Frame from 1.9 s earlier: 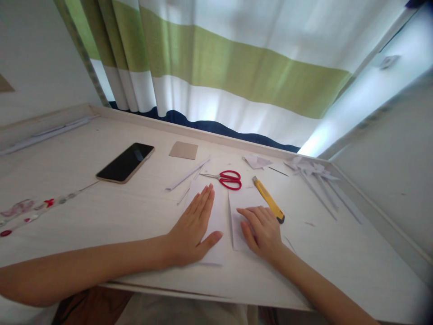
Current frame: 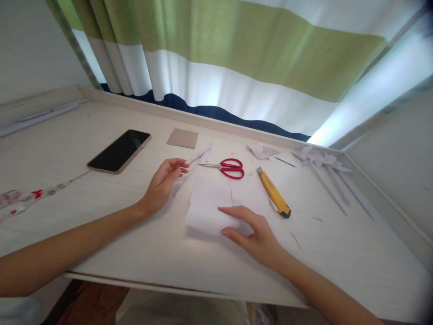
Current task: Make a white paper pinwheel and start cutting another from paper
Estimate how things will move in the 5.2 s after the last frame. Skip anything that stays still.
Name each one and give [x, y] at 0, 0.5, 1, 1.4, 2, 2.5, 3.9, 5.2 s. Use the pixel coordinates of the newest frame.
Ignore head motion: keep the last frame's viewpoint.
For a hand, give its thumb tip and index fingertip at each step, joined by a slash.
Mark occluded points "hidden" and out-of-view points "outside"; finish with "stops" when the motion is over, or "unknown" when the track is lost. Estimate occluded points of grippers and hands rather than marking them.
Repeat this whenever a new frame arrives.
white rectangular paper sheet: [211, 208] [233, 187] [221, 191] [226, 213] [221, 223] [221, 231] [222, 230] [225, 231]
left hand: [181, 170]/[185, 163] [216, 202]/[215, 189] [209, 194]/[214, 186] [215, 211]/[223, 203] [208, 194]/[207, 210] [209, 200]/[206, 215] [211, 202]/[208, 216] [210, 199]/[209, 217]
right hand: [226, 231]/[222, 210] [254, 202]/[237, 193] [263, 191]/[245, 188] [243, 203]/[238, 202] [236, 210]/[234, 214] [239, 206]/[240, 217] [241, 205]/[242, 214] [243, 204]/[244, 214]

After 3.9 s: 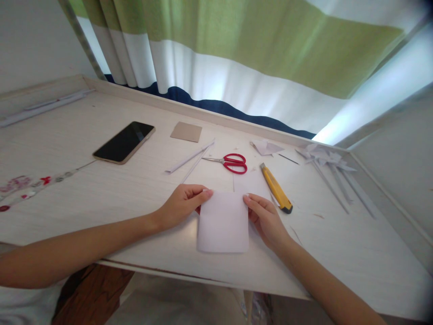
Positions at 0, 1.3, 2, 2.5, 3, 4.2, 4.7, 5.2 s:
white rectangular paper sheet: [224, 222] [227, 223] [235, 213] [236, 211] [237, 208] [229, 180] [226, 155] [222, 122]
left hand: [214, 193]/[211, 207] [214, 191]/[212, 209] [218, 202]/[215, 218] [217, 207]/[209, 221] [217, 204]/[213, 213] [213, 172]/[215, 174] [207, 139]/[201, 157] [214, 119]/[215, 141]
right hand: [244, 198]/[244, 207] [246, 197]/[246, 207] [255, 193]/[256, 207] [258, 192]/[257, 206] [261, 190]/[259, 202] unknown

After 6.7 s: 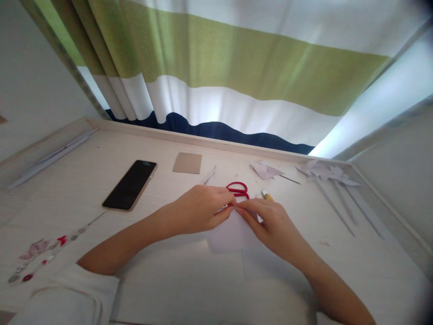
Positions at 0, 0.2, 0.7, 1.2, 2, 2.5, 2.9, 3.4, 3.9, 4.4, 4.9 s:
white rectangular paper sheet: [232, 232] [234, 233] [244, 231] [253, 227] [230, 220] [225, 221] [219, 188] [233, 190] [240, 213] [236, 222] [242, 209]
left hand: [232, 209]/[233, 211] [232, 211]/[232, 214] [229, 209]/[229, 213] [226, 204]/[224, 207] [234, 203]/[233, 203] [228, 206]/[231, 205] [205, 165]/[208, 163] [212, 165]/[214, 161] [226, 180]/[234, 173] [229, 205]/[242, 192] [233, 198]/[240, 198]
right hand: [241, 212]/[233, 212] [241, 214]/[233, 212] [252, 212]/[243, 213] [266, 209]/[257, 207] [249, 208]/[242, 206] [252, 214]/[248, 216] [262, 195]/[259, 192] [265, 215]/[255, 212] [253, 226]/[261, 232] [262, 225]/[267, 227] [273, 195]/[273, 192]

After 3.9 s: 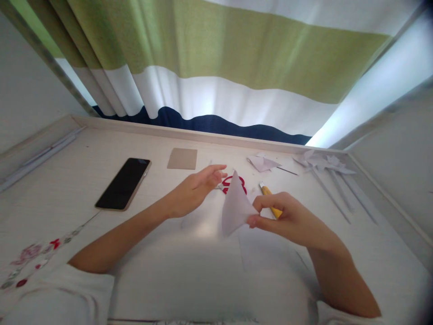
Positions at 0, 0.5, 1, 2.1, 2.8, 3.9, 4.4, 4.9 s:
white rectangular paper sheet: [235, 208] [232, 217] [238, 204] [237, 213] [232, 228] [231, 219] [216, 192] [231, 207]
left hand: [220, 174]/[228, 167] [224, 200]/[237, 186] [228, 193]/[235, 192] [235, 203]/[236, 203] [233, 207]/[231, 209] [232, 203]/[231, 204] [205, 175]/[204, 174] [227, 191]/[226, 191]
right hand: [248, 220]/[257, 225] [258, 219]/[262, 221] [269, 187]/[268, 185] [241, 217]/[239, 204] [243, 213]/[239, 214] [244, 209]/[240, 210] [255, 198]/[253, 198] [246, 204]/[242, 202]

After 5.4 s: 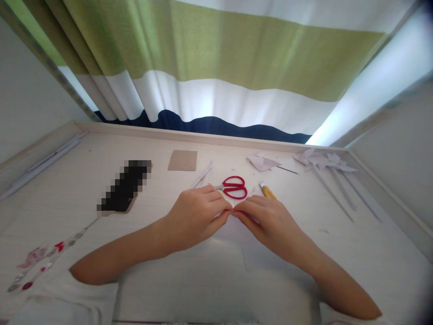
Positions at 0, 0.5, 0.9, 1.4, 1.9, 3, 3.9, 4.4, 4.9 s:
white rectangular paper sheet: [232, 227] [248, 229] [270, 225] [238, 241] [232, 243] [234, 236] [224, 266] [219, 269] [222, 279]
left hand: [229, 212]/[230, 214] [222, 208]/[224, 210] [214, 189]/[214, 188] [230, 219]/[229, 229] [226, 217]/[218, 226] [215, 218]/[232, 222] [217, 256]/[223, 251] [215, 253]/[216, 264] [222, 253]/[214, 268]
right hand: [238, 214]/[235, 216] [253, 210]/[246, 214] [276, 201]/[270, 203] [247, 216]/[246, 220] [252, 215]/[253, 220] [238, 267]/[262, 259] [257, 228]/[259, 205] [229, 242]/[226, 241] [226, 251]/[230, 257]

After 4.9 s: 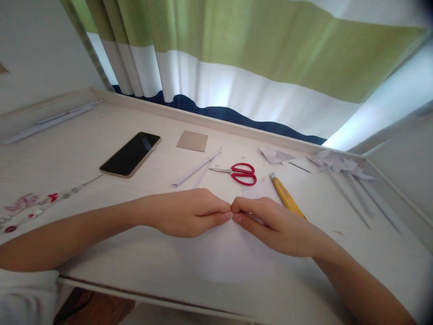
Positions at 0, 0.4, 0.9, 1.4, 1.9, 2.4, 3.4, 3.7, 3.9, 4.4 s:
white rectangular paper sheet: [229, 247] [233, 251] [237, 253] [226, 237] [228, 223] stops
left hand: [232, 217]/[219, 235] [235, 214]/[213, 225] [234, 210]/[214, 224] [228, 202]/[210, 208] [221, 193]/[205, 198] [222, 192]/[207, 198] [221, 191]/[206, 198] stops
right hand: [235, 219]/[238, 228] [240, 212]/[239, 225] [241, 209]/[238, 221] [241, 202]/[246, 214] [242, 195]/[250, 201] [242, 193]/[251, 200] stops

